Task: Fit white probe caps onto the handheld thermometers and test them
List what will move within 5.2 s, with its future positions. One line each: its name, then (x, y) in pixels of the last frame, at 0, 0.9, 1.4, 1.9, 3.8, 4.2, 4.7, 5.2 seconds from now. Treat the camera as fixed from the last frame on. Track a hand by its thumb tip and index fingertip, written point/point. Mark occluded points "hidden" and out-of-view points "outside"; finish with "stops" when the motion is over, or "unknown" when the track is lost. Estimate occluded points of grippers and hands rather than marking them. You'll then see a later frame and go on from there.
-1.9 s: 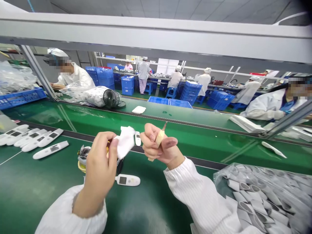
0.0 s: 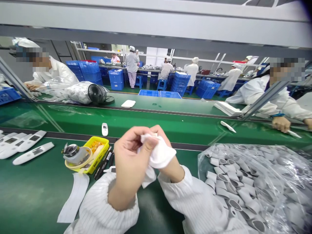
white cleaning cloth: (157, 155) (158, 153) (148, 147) (135, 140) (105, 149) (99, 145) stops
small pry tool with cream handle: hidden (168, 141) (154, 136) (145, 125) hidden (175, 140) (194, 144) (189, 143)
left hand: (151, 130)/(146, 137) (109, 128)/(112, 129) (98, 145)/(97, 142) (96, 144)/(95, 141) (105, 136)/(107, 127) (151, 142)/(160, 135) (183, 152)/(187, 147) (177, 151)/(183, 147)
right hand: (145, 146)/(154, 140) (150, 135)/(154, 142) (142, 131)/(142, 138) (135, 119)/(137, 129) (103, 131)/(100, 135) (155, 139)/(155, 139) (171, 147)/(184, 146) (170, 151)/(179, 146)

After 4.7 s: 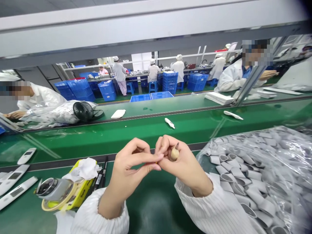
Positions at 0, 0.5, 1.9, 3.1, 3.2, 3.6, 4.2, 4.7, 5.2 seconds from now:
small pry tool with cream handle: (175, 153) (171, 151) hidden hidden hidden hidden (202, 145) (211, 140) hidden
white handheld thermometer: (170, 123) (170, 123) (170, 123) (147, 126) (143, 129) (160, 147) (170, 157) (167, 160) (168, 159)
white probe cap: hidden hidden hidden hidden hidden (206, 138) (191, 131) (190, 134) (179, 139)
left hand: (164, 165)/(167, 159) (160, 164)/(164, 159) (160, 157)/(165, 154) (145, 121)/(146, 122) (142, 121)/(146, 122) (165, 151)/(166, 140) (172, 163)/(176, 139) (179, 167)/(165, 134) (178, 163)/(162, 133)
right hand: (148, 163)/(165, 157) (151, 166)/(161, 157) (163, 148)/(161, 149) (220, 172)/(207, 164) (218, 167)/(206, 158) (211, 135)/(203, 128) (193, 126)/(186, 127) (194, 126)/(186, 127) (177, 135)/(173, 137)

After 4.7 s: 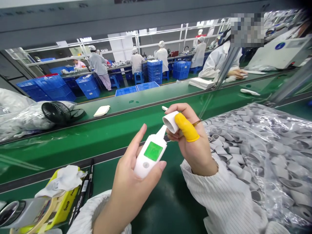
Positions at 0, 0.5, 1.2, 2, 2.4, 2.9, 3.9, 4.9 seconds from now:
small pry tool with cream handle: (194, 125) hidden hidden hidden hidden (163, 122) hidden (157, 136)
white handheld thermometer: (151, 154) (153, 153) (157, 148) (154, 149) (155, 149) (136, 139) (139, 146) (147, 139)
white probe cap: (172, 122) (161, 129) (164, 128) (160, 129) (160, 129) (136, 118) (147, 125) (149, 122)
left hand: (164, 160)/(146, 126) (163, 156)/(144, 125) (158, 151)/(153, 134) (163, 154)/(151, 159) (163, 153)/(152, 159) (135, 133)/(138, 126) (139, 145)/(143, 124) (145, 152)/(138, 119)
right hand: (174, 113)/(168, 115) (158, 125)/(154, 128) (159, 124)/(156, 127) (154, 128)/(153, 131) (153, 128)/(153, 131) (162, 122)/(159, 129) (146, 140)/(136, 143) (129, 151)/(147, 139)

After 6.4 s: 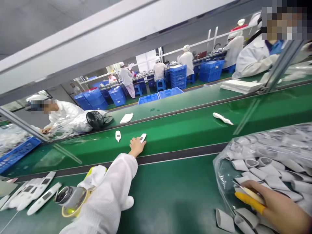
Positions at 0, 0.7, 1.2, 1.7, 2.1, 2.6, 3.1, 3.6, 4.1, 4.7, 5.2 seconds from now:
small pry tool with cream handle: (251, 194) outside (276, 187) (234, 147) (216, 164) (214, 172) (215, 170) (202, 160) (172, 157) (179, 163) (203, 189)
white handheld thermometer: (142, 138) (123, 143) stops
white handheld thermometer: (118, 136) (134, 138) (155, 140) (172, 171) (178, 177) (175, 178) (176, 171) (174, 167) (157, 155) (161, 167) (167, 167)
white probe cap: (144, 136) (127, 139) stops
white probe cap: hidden outside (274, 176) (206, 146) (188, 159) (184, 154) (186, 151) (182, 149) (155, 134) (167, 142) (170, 143)
right hand: (230, 193)/(229, 188) outside/(308, 196) (283, 153)/(258, 157) (213, 136)/(203, 130) (187, 152)/(187, 140) (179, 155)/(180, 142) (182, 151)/(180, 141) (175, 155)/(179, 134) (183, 160)/(181, 170) (170, 164)/(172, 168) (177, 168)/(170, 167)

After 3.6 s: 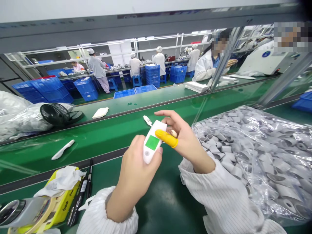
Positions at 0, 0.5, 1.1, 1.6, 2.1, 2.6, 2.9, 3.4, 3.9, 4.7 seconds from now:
small pry tool with cream handle: (174, 133) (151, 137) (156, 140) (175, 152) (163, 140) (188, 146) (193, 148) (201, 151) (199, 150) (200, 143)
white handheld thermometer: (152, 144) (137, 137) (141, 147) (146, 145) (146, 142) (140, 141) (138, 142) (144, 132) (120, 133) (112, 137)
white handheld thermometer: (147, 120) (147, 120) (147, 120) (147, 120) (147, 120) (147, 120) (147, 120) (147, 120) (147, 120) (122, 122)
white probe cap: (159, 128) (135, 117) (145, 124) (148, 124) (147, 124) (140, 120) (137, 121) (149, 123) (122, 131) (114, 133)
left hand: (158, 145)/(150, 152) (137, 129)/(137, 120) (141, 132)/(147, 129) (149, 148)/(147, 122) (150, 150)/(144, 119) (148, 146)/(145, 118) (146, 146)/(142, 117) (143, 139)/(142, 121) (120, 131)/(116, 130) (120, 116)/(124, 116)
right hand: (153, 132)/(156, 117) (159, 138)/(158, 146) (149, 142)/(151, 146) (155, 142)/(150, 141) (141, 147)/(154, 136) (181, 147)/(174, 142) (204, 154)/(198, 153) (207, 157)/(198, 149) (204, 160)/(194, 145) unknown

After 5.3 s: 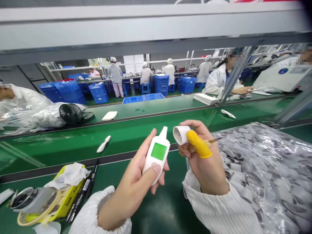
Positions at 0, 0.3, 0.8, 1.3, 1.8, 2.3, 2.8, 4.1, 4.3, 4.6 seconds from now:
small pry tool with cream handle: (207, 144) (194, 147) (192, 149) (193, 150) (191, 148) (187, 146) (186, 145) (160, 146) (167, 160) (165, 160)
white handheld thermometer: (157, 155) (160, 157) (160, 158) (171, 156) (165, 156) (162, 156) (163, 154) (150, 151) (152, 155) (152, 156)
white probe cap: (181, 135) (170, 141) (170, 140) (173, 139) (170, 140) (167, 140) (168, 139) (152, 130) (157, 135) (158, 136)
left hand: (163, 161)/(158, 133) (171, 165)/(158, 134) (170, 164)/(158, 134) (164, 163)/(159, 131) (170, 164)/(158, 162) (165, 160)/(155, 164) (164, 158)/(155, 162) (148, 142)/(153, 141) (151, 148)/(154, 131) (151, 157)/(155, 134)
right hand: (185, 130)/(182, 127) (172, 136)/(169, 129) (168, 139)/(164, 128) (170, 139)/(165, 130) (168, 137)/(164, 132) (166, 135)/(162, 133) (166, 136)/(162, 131) (155, 149)/(157, 156) (158, 150)/(148, 146) (159, 149)/(151, 150)

